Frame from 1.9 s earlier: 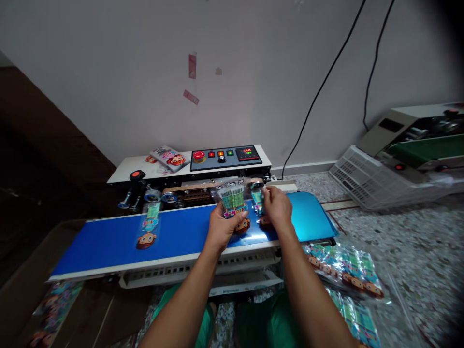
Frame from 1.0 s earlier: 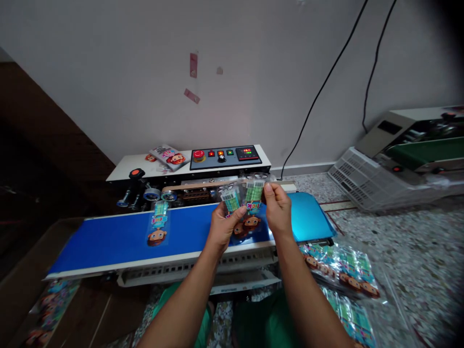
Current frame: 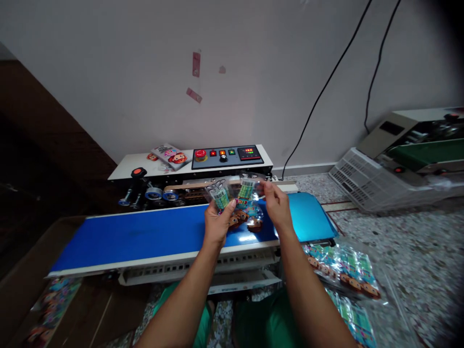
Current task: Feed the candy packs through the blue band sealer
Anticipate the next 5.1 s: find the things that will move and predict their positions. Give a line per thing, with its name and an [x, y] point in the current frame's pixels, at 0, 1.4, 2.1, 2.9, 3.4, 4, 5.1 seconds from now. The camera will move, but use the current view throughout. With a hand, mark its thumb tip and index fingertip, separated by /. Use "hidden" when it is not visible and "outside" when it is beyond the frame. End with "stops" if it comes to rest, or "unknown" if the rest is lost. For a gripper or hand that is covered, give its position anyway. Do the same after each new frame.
bunch of candy packs: [226, 200] [227, 205] [230, 203] [231, 206] [246, 208] [266, 205] [196, 255]
cartoon candy pack: [246, 194] [212, 205] [212, 205] hidden hidden hidden hidden
cartoon candy pack: hidden [257, 193] [249, 207] [249, 207] [249, 207] hidden hidden
cartoon candy pack: hidden hidden hidden [268, 204] [214, 208] [214, 208] hidden
left hand: [236, 201]/[231, 196] [240, 204]/[237, 197] [240, 204]/[238, 200] [239, 202]/[239, 198] [244, 204]/[241, 191] [243, 205]/[243, 192] outside/[374, 328]
right hand: [266, 185]/[258, 183] [274, 190]/[266, 190] [259, 191]/[253, 187] [273, 195]/[270, 199] [262, 199]/[255, 202] [276, 193]/[273, 194] [367, 322]/[369, 326]

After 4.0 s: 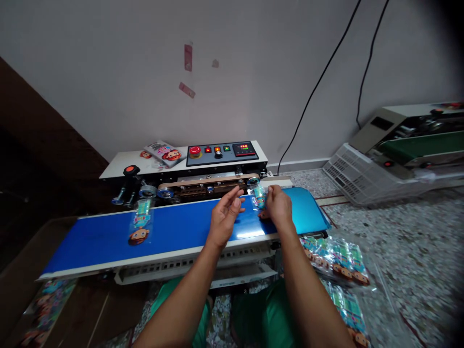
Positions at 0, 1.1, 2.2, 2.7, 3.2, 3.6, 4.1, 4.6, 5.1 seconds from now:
bunch of candy packs: [261, 200] [192, 251] hidden hidden hidden hidden hidden hidden hidden
bunch of candy packs: hidden [384, 334] [379, 338] [379, 344] outside hidden [405, 223] [404, 214] [381, 178]
left hand: [239, 201]/[239, 188] [359, 336]/[363, 314] [354, 325]/[356, 314] [350, 322]/[350, 312] [345, 316]/[343, 307] [379, 320]/[349, 261] [331, 214]/[323, 196] [322, 219]/[318, 194] [366, 190]/[355, 172]
right hand: [271, 189]/[269, 190] [358, 310]/[360, 313] [309, 290]/[323, 297] [299, 296]/[308, 304] [303, 308]/[304, 305] [358, 308]/[350, 287] [310, 217]/[313, 201] [309, 215]/[309, 203] [339, 194]/[339, 181]

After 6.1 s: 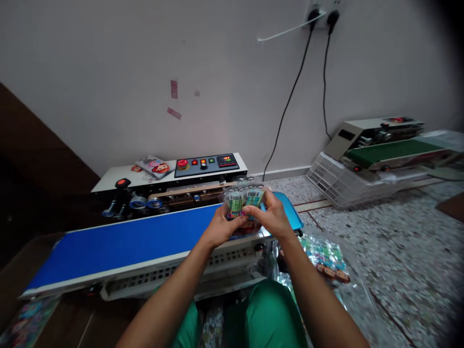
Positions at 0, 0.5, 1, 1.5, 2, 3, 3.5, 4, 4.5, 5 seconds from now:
bunch of candy packs: [244, 204] [210, 201] [212, 199] [204, 200] [208, 201] [205, 204] [209, 204] [207, 203] [206, 204] [210, 205]
cartoon candy pack: hidden [227, 191] [240, 186] [250, 198] [216, 205] [113, 227] hidden hidden hidden hidden
cartoon candy pack: hidden hidden hidden hidden hidden [242, 191] [241, 204] [201, 212] [143, 225] [143, 225]
cartoon candy pack: hidden hidden hidden hidden hidden hidden hidden [221, 197] [256, 196] [228, 208]
left hand: [249, 217]/[246, 206] [219, 207]/[212, 196] [217, 205]/[212, 196] [211, 206]/[206, 201] [215, 208]/[210, 200] [214, 208]/[210, 200] [217, 209]/[213, 202] [216, 207]/[212, 199] [214, 207]/[210, 201] [219, 209]/[215, 202]
right hand: [245, 207]/[250, 192] [228, 193]/[227, 193] [258, 182]/[249, 182] [258, 190]/[259, 196] [228, 193]/[225, 192] [256, 185]/[256, 188] [249, 191]/[250, 193] [232, 191]/[230, 190] [265, 189]/[264, 188] [233, 191]/[232, 187]

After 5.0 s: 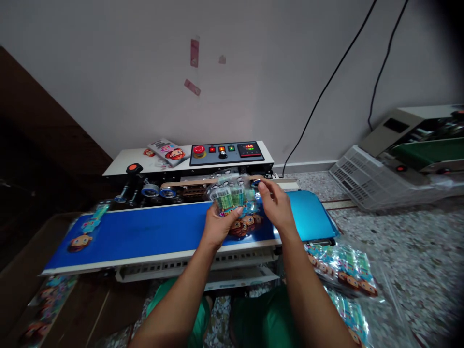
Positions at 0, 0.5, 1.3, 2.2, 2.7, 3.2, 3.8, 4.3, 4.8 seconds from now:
cartoon candy pack: hidden hidden [277, 199] [199, 213] [151, 221] [151, 221] hidden hidden hidden
cartoon candy pack: hidden hidden hidden [257, 196] [269, 201] [224, 209] [148, 222] [148, 222] hidden
cartoon candy pack: hidden hidden hidden hidden hidden hidden [280, 199] [251, 207] [251, 207]
right hand: [259, 187]/[257, 181] [253, 191]/[254, 194] [286, 185]/[283, 188] [273, 185]/[265, 184] [275, 189]/[275, 191] [249, 198]/[246, 195] [287, 188]/[288, 190] [259, 191]/[257, 185] [290, 187]/[284, 191]

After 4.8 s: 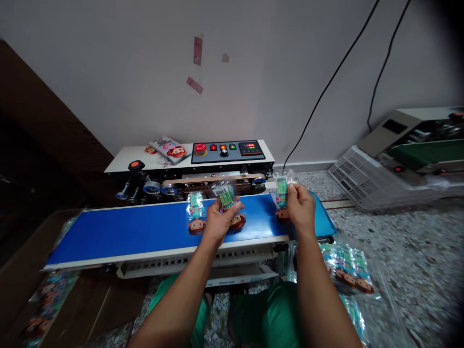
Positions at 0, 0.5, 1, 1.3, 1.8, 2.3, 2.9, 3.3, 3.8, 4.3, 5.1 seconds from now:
bunch of candy packs: [228, 202] [233, 203] [230, 203] [232, 205] [258, 195] [274, 199] [262, 269] [262, 269] [262, 269] hidden hidden
bunch of candy packs: hidden hidden hidden hidden hidden hidden [314, 304] [314, 304] [314, 304] [314, 305] outside
cartoon candy pack: [282, 198] [254, 205] [254, 205] [254, 205] [254, 205] hidden hidden hidden hidden hidden hidden
cartoon candy pack: hidden hidden [282, 197] [272, 201] [219, 201] [219, 201] [219, 201] hidden hidden hidden hidden
left hand: [241, 204]/[238, 200] [245, 205]/[242, 199] [246, 205]/[242, 195] [249, 207]/[245, 198] [255, 217]/[251, 204] [256, 215]/[252, 204] [312, 276]/[309, 260] [343, 335]/[344, 320] [349, 328]/[350, 318] [345, 325]/[345, 316] outside/[438, 245]
right hand: [291, 186]/[285, 190] [267, 186]/[263, 186] [293, 187]/[288, 190] [280, 189]/[279, 192] [268, 193]/[263, 192] [280, 191]/[279, 193] [394, 282]/[382, 277] [344, 310]/[347, 310] [317, 295]/[324, 299] [300, 288]/[306, 291] [389, 257]/[387, 229]

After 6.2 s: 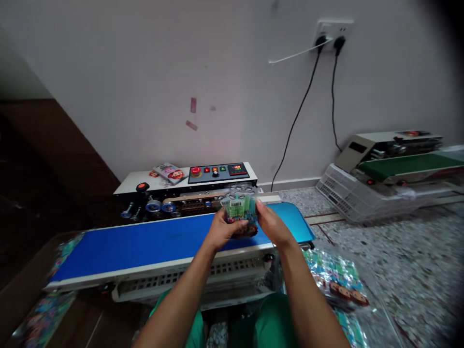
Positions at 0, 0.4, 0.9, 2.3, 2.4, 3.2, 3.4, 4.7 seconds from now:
bunch of candy packs: [240, 211] [222, 208] [226, 209] [226, 211] [226, 212] [220, 208] [220, 208] [217, 211]
cartoon candy pack: hidden [236, 193] [266, 193] [174, 217] [174, 217] [174, 217] hidden hidden
cartoon candy pack: hidden hidden hidden [264, 209] [262, 206] [199, 216] [199, 216] hidden
cartoon candy pack: hidden hidden hidden hidden hidden [234, 209] [235, 209] [203, 212]
left hand: [249, 222]/[243, 210] [235, 216]/[231, 207] [232, 216]/[228, 210] [232, 216]/[228, 210] [233, 216]/[228, 210] [231, 215]/[226, 205] stops

